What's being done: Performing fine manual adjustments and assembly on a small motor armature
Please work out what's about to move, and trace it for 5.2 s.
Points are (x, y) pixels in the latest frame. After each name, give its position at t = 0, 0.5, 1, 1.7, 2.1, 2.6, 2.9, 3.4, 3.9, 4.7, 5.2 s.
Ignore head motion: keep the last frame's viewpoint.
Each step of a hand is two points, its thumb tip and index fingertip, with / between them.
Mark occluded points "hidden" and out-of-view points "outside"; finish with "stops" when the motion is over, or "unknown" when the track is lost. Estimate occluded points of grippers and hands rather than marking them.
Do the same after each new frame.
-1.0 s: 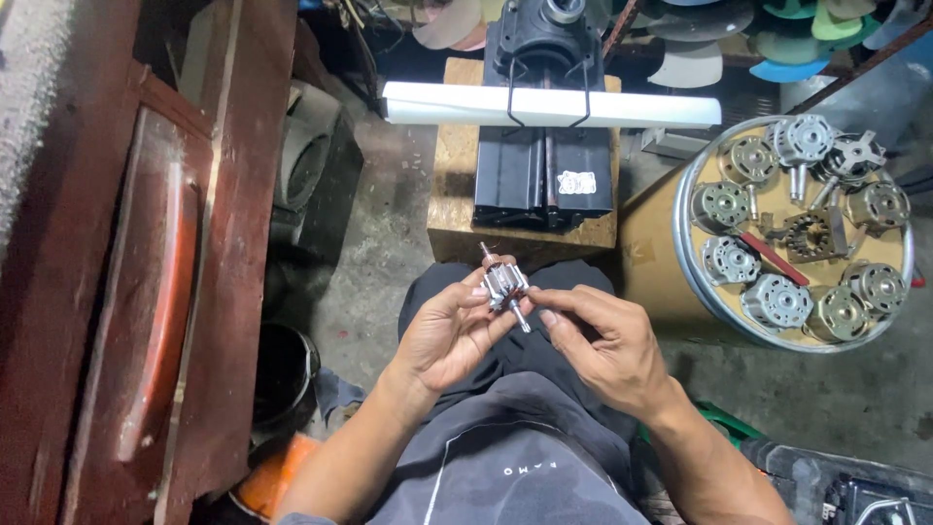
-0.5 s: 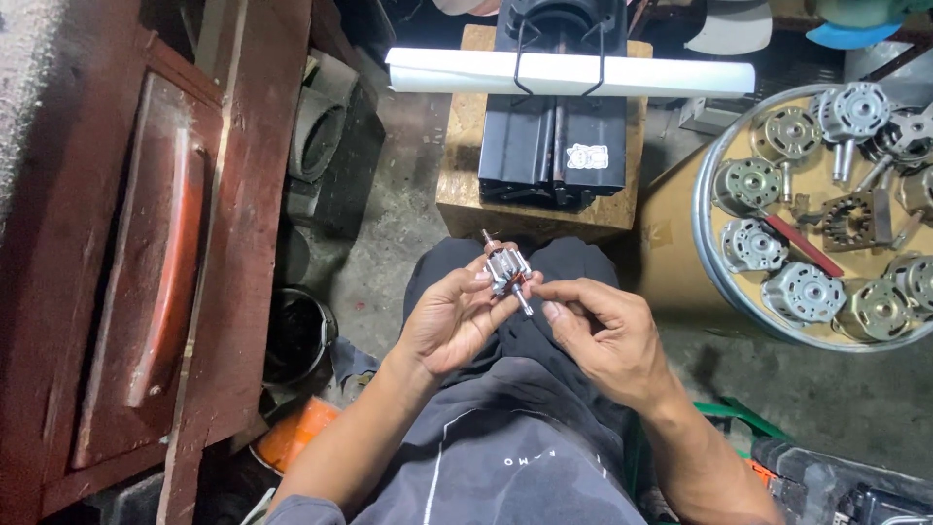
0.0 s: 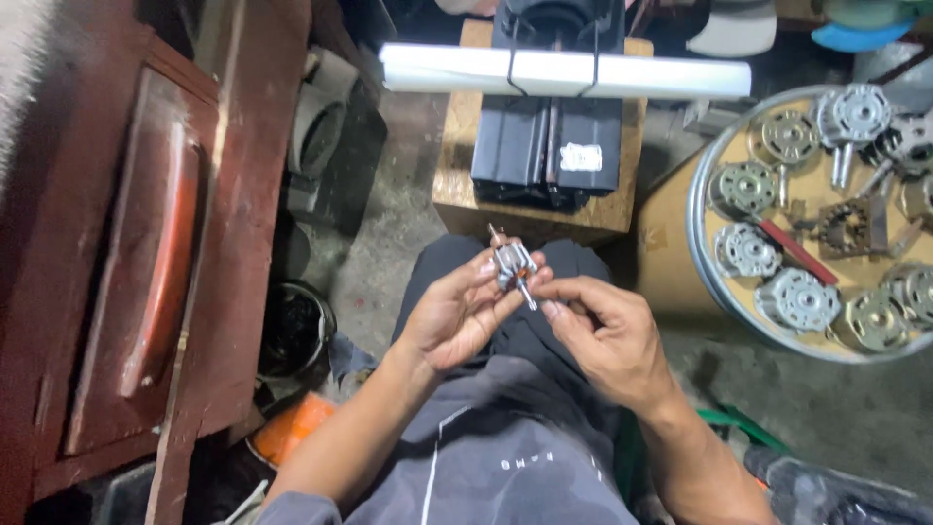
small motor armature with copper windings: (512, 262) (497, 267) (495, 269) (496, 260) (496, 265) (496, 282) (501, 285) (504, 289) (497, 282) (508, 292) (501, 295)
left hand: (493, 271)/(516, 246) (480, 266)/(497, 252) (478, 269)/(501, 251) (481, 259)/(504, 248) (482, 258)/(496, 258) (487, 250)/(497, 269) (494, 254)/(498, 273) (499, 261)/(500, 274) (513, 295)/(496, 261) (501, 316)/(507, 267) (494, 318)/(501, 271)
right hand: (549, 307)/(532, 296) (532, 312)/(516, 303) (531, 317)/(517, 307) (529, 308)/(514, 302) (528, 305)/(514, 301) (520, 278)/(511, 276) (515, 266)/(508, 266) (514, 267)/(506, 267) (515, 273)/(513, 274) (536, 266)/(546, 271) (540, 266)/(550, 271)

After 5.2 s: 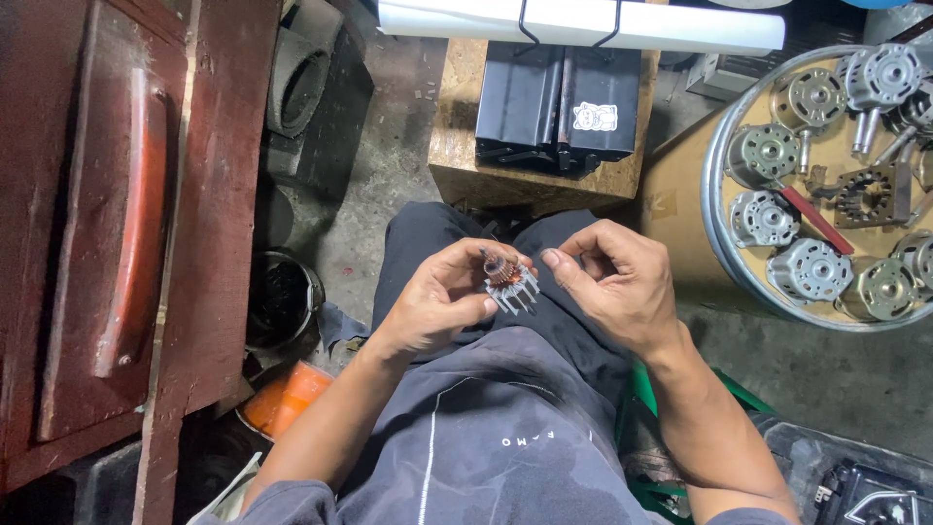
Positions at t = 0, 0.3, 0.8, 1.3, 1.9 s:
small motor armature with copper windings: (510, 284) (493, 256) (488, 245) (491, 245) (497, 241)
left hand: (502, 309)/(511, 258) (478, 277)/(494, 229) (473, 267)/(494, 227) (475, 264)/(498, 225) (479, 255)/(497, 231)
right hand: (551, 253)/(561, 258) (540, 272)/(532, 265) (537, 274)/(525, 271) (543, 275)/(533, 277) (533, 270)/(525, 272)

